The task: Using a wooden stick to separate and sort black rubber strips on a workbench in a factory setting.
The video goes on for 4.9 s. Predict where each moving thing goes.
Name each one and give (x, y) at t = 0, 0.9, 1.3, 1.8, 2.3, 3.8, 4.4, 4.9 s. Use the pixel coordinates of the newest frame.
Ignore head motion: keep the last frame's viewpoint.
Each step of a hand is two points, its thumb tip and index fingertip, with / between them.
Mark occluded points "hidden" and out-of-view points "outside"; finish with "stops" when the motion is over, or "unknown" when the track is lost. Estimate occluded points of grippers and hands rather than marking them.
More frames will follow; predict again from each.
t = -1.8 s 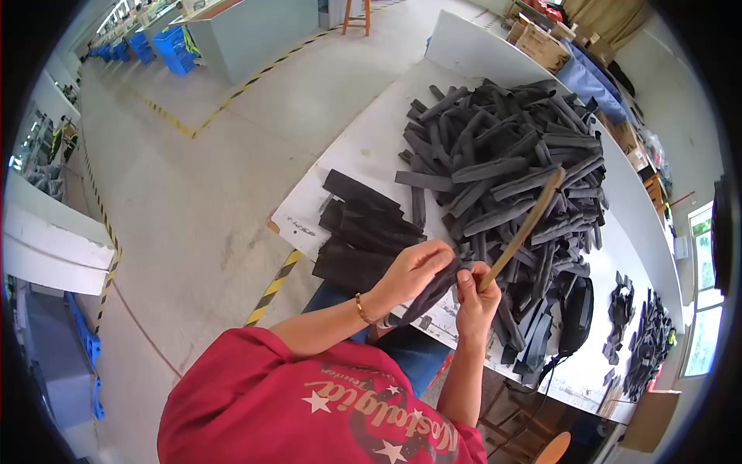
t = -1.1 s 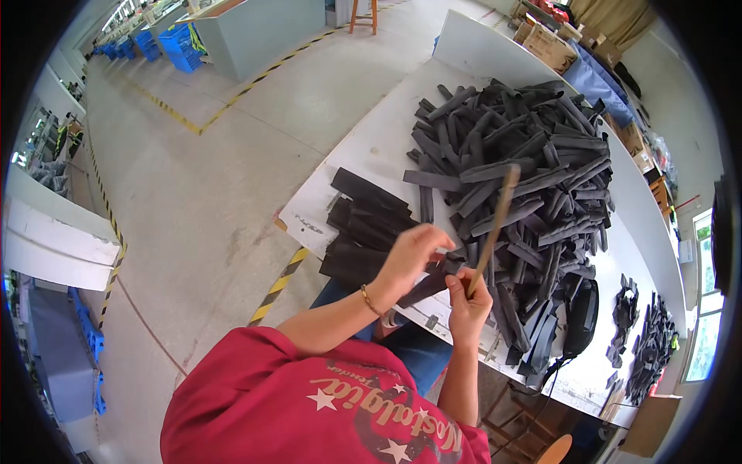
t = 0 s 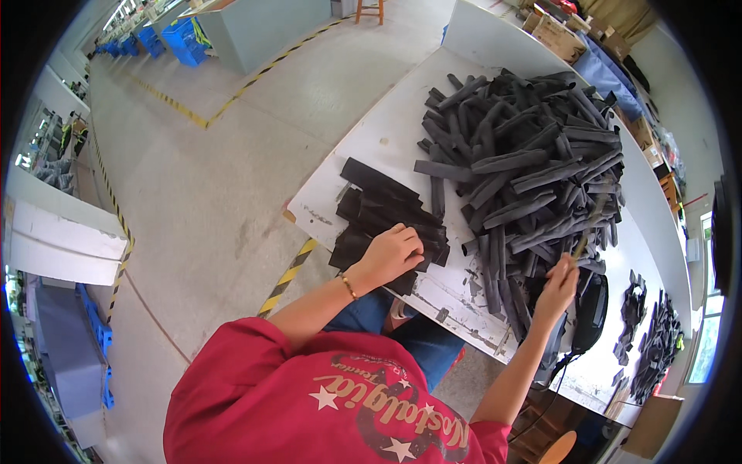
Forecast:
wooden stick: (586, 235) (467, 297) (462, 296) (416, 250) (408, 283) (432, 303) (432, 331) (469, 292)
dark gray strip: (400, 249) (406, 258) (419, 270) (411, 250) (405, 258) (422, 249) (422, 243) (430, 240)
left hand: (422, 257)/(416, 253) (421, 263)/(420, 258) (437, 274)/(438, 271) (413, 239)/(422, 237) (411, 220)/(415, 223) (419, 224)/(433, 238) (420, 204)/(423, 219) (418, 196)/(421, 212)
right hand: (566, 262)/(572, 258) (500, 324)/(501, 318) (487, 319)/(488, 308) (427, 297)/(426, 282) (411, 325)/(406, 328) (442, 356)/(435, 360) (444, 386)/(439, 387) (443, 324)/(448, 325)

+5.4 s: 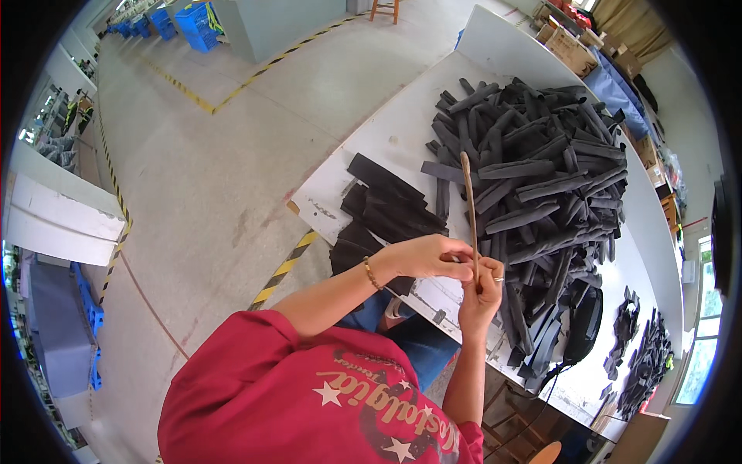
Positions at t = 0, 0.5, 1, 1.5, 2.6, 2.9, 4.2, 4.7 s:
wooden stick: (473, 218) (578, 240) (558, 190) (528, 215) (551, 176) (569, 163) (407, 318) (391, 317)
dark gray strip: (456, 258) (494, 273) (478, 289) (455, 284) (465, 233) (481, 161) stops
dark gray strip: hidden hidden hidden hidden hidden (354, 287) (345, 292) (372, 303)
left hand: (471, 264)/(471, 259) (461, 295)/(452, 316) (490, 264)/(488, 256) (467, 238)/(467, 245) (438, 276)/(433, 296) (376, 273)/(378, 283) (337, 293)/(339, 290) (368, 303)/(369, 299)
right hand: (465, 269)/(467, 269) (535, 242)/(527, 247) (520, 249)/(512, 253) (481, 260)/(481, 260) (503, 207)/(500, 213) (539, 189)/(544, 188) (454, 346)/(451, 334) (427, 335)/(422, 318)

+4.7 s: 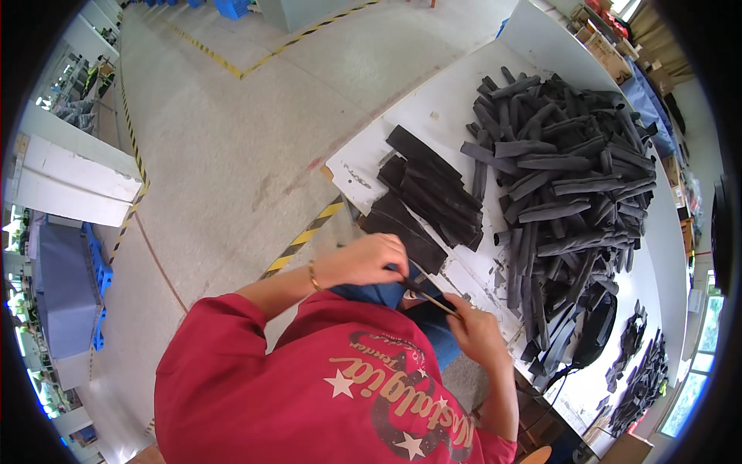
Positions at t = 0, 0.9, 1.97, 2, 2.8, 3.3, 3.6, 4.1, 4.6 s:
wooden stick: (420, 295) (433, 258) (453, 258) (451, 260) (458, 281) (454, 286) (468, 302) (570, 216) (609, 199)
dark gray strip: (403, 278) (433, 245) (457, 231) (456, 228) (458, 234) (460, 214) (452, 210) (498, 235) (532, 256)
left hand: (400, 278)/(401, 274) (442, 218)/(447, 224) (459, 203)/(468, 222) (459, 203)/(467, 222) (480, 219)/(480, 227) (473, 183)/(474, 196) (450, 141)/(449, 151) (492, 225)/(496, 208) (463, 254)/(456, 273)
right hand: (453, 317)/(450, 300) (427, 298)/(427, 286) (445, 307)/(437, 303) (444, 307)/(436, 303) (458, 331)/(450, 331) (452, 350)/(448, 347) (460, 355)/(461, 351) (504, 242)/(504, 248) (557, 238)/(553, 261)

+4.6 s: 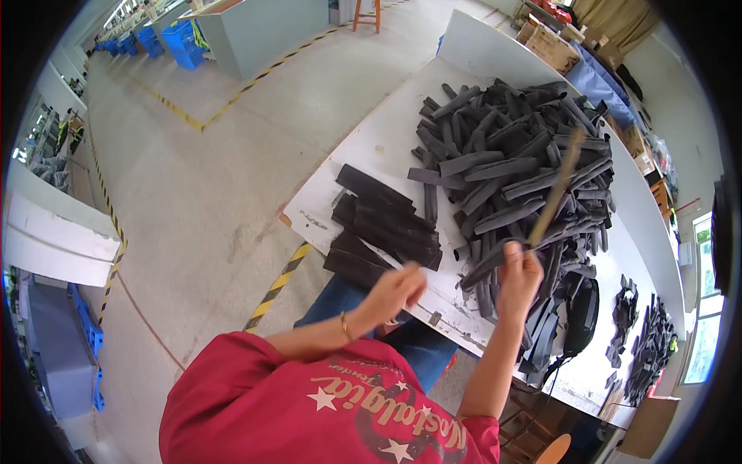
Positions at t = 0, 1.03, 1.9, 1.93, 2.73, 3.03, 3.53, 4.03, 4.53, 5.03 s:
wooden stick: (556, 191) (498, 213) (434, 308) (427, 304) (397, 268) (391, 296) (393, 296) (420, 308) (403, 368) (498, 240)
dark gray strip: (489, 264) (498, 181) stops
dark gray strip: hidden (376, 271) (384, 278) (387, 283) (393, 262) (380, 258) (382, 260) (412, 260) (373, 239) (404, 298)
left hand: (420, 276)/(417, 295) (389, 295)/(391, 286) (394, 282)/(394, 278) (400, 287)/(400, 283) (393, 237)/(399, 239) (384, 216)/(390, 225) (377, 224)/(391, 241) (360, 212)/(384, 221) (352, 177)/(362, 183) (365, 196)/(379, 203)
right hand: (510, 242)/(510, 264) (496, 266)/(495, 258) (467, 333)/(467, 323) (461, 330)/(460, 319) (397, 311)/(394, 307) (402, 339)/(396, 336) (406, 339)/(401, 340) (427, 365)/(420, 370) (429, 398)/(427, 394) (437, 303)/(442, 297)

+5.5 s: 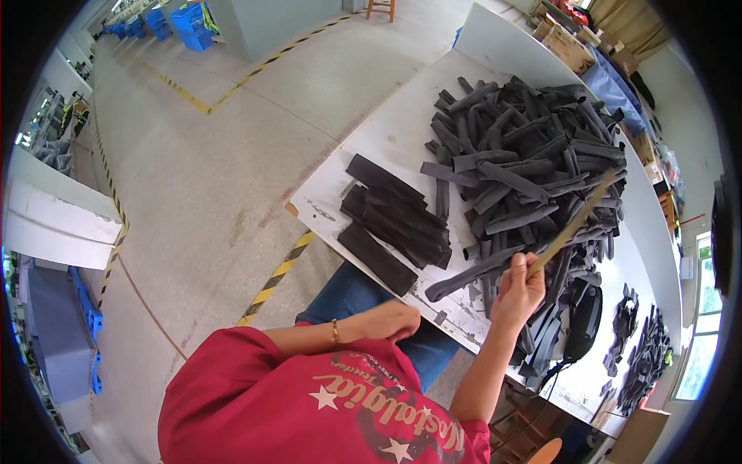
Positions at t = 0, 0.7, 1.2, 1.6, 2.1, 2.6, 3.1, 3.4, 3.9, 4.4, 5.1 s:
wooden stick: (574, 224) (565, 212) (563, 233) (459, 308) (443, 304) (412, 246) (408, 267) (412, 281) (404, 288) (402, 294) (409, 296)
dark gray strip: (378, 258) (378, 258) (379, 259) (384, 267) (410, 280) (410, 249) (407, 252) (406, 256) (396, 244) (394, 247) (405, 251)
left hand: (419, 316)/(412, 329) (443, 310)/(438, 322) (390, 289)/(395, 281) (393, 271)/(394, 264) (421, 290)/(421, 283) (403, 243)/(413, 247) (413, 232)/(415, 239) (416, 227)/(416, 236) (385, 180)/(398, 193) (389, 208)/(398, 231) (398, 218)/(411, 240)
right hand: (519, 254)/(519, 257) (513, 241)/(510, 249) (551, 282)/(550, 277) (501, 343)/(498, 334) (466, 324)/(463, 313) (413, 294)/(408, 303) (407, 312)/(400, 311) (413, 327)/(405, 325) (410, 337)/(404, 335) (410, 338)/(405, 338) (415, 343)/(411, 343)

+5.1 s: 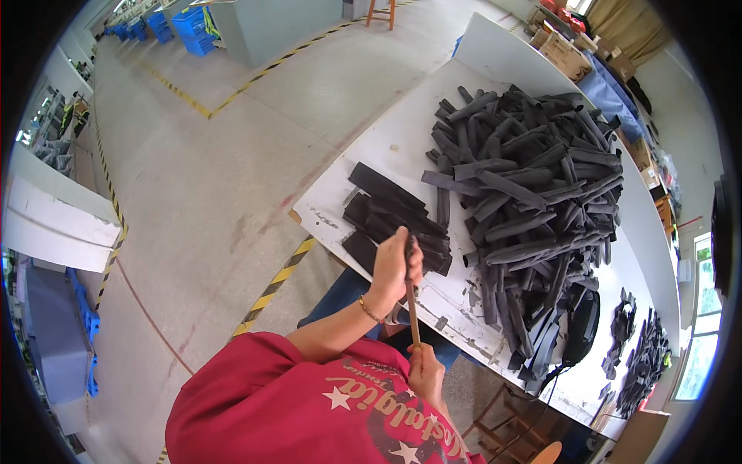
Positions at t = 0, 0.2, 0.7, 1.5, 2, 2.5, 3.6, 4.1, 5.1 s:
wooden stick: (412, 302) (411, 307) (424, 303) (426, 300) (431, 345) (490, 230) (524, 302) (525, 273) (518, 264)
dark gray strip: (409, 258) (406, 252) (420, 264) (422, 261) (404, 256) (430, 269) (453, 313) (460, 305) (443, 314)
left hand: (403, 226)/(415, 247) (399, 217)/(413, 236) (412, 241)/(409, 228) (410, 227)/(425, 240) (389, 194)/(397, 207) (412, 223)/(413, 237) (451, 316)/(454, 308) (450, 316)/(447, 318) (466, 280)/(465, 282)
right hand: (418, 348)/(414, 348) (421, 358)/(416, 359) (430, 350)/(423, 352) (430, 349)/(424, 350) (438, 387)/(440, 393) (451, 283)/(457, 277) (488, 319)/(482, 316) (485, 299)/(484, 302) (472, 299)/(472, 297)

